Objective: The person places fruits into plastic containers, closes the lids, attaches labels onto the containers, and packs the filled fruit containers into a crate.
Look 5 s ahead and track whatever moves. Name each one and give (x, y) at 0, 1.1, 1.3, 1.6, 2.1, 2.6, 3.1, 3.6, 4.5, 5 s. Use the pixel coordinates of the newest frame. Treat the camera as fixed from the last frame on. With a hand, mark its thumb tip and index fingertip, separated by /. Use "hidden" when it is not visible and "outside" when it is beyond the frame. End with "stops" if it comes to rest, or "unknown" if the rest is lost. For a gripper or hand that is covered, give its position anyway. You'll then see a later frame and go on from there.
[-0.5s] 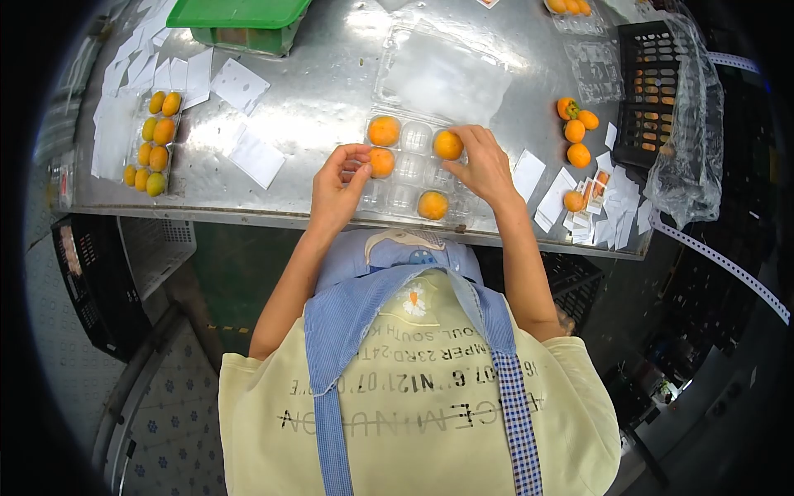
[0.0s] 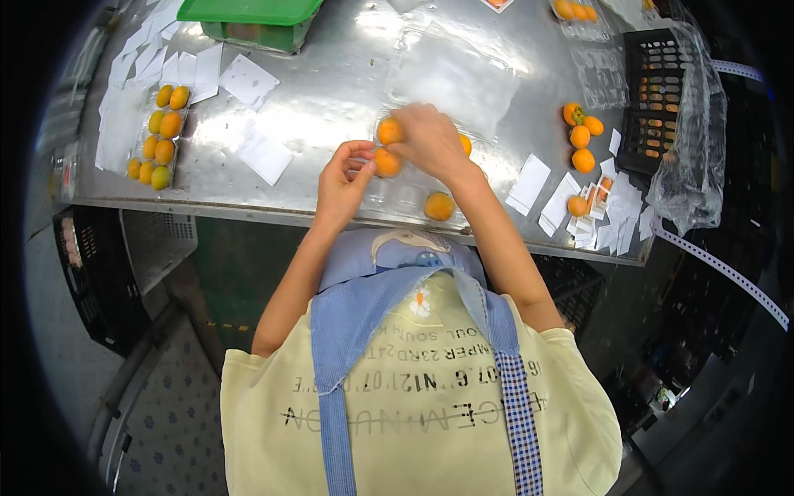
orange persimmon: (392, 131) (415, 183) (413, 180) (414, 193) (408, 195) (410, 176) (394, 160) (403, 169) (411, 178) (407, 177)
left hand: (374, 165)/(372, 146) (402, 181)/(409, 158) (403, 181)/(400, 160) (410, 197)/(403, 170) (414, 205)/(400, 170) (398, 183)/(408, 149) (370, 155)/(399, 142) (379, 164)/(403, 152) (416, 204)/(409, 158) (406, 185)/(409, 151)
right hand: (396, 144)/(398, 113) (419, 169)/(405, 160) (406, 182)/(400, 160) (421, 164)/(402, 169) (417, 168)/(408, 171) (440, 144)/(421, 152) (435, 152)/(423, 150) (428, 149)/(401, 143) (416, 171)/(415, 153) (422, 181)/(419, 150)

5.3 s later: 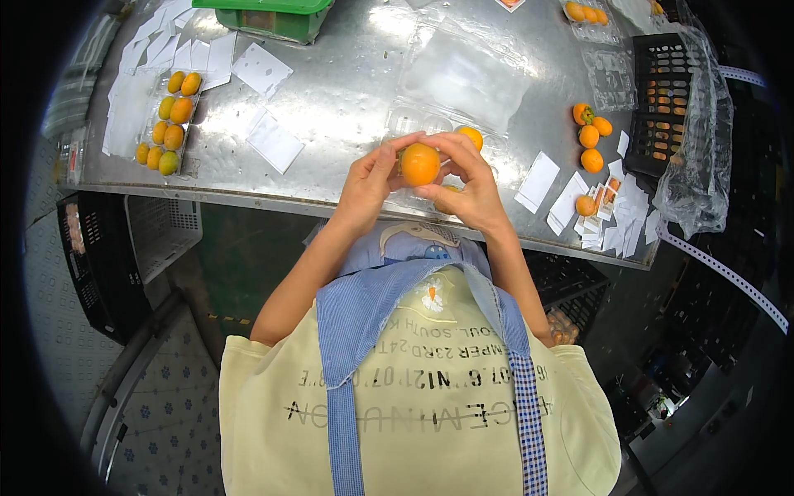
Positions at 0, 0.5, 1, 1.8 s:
left hand: (402, 150)/(417, 136) (397, 146)/(410, 142) (405, 155)/(404, 149) (375, 138)/(413, 148)
right hand: (416, 193)/(423, 141) (416, 188)/(424, 139) (418, 179)/(421, 149) (448, 152)/(435, 140)

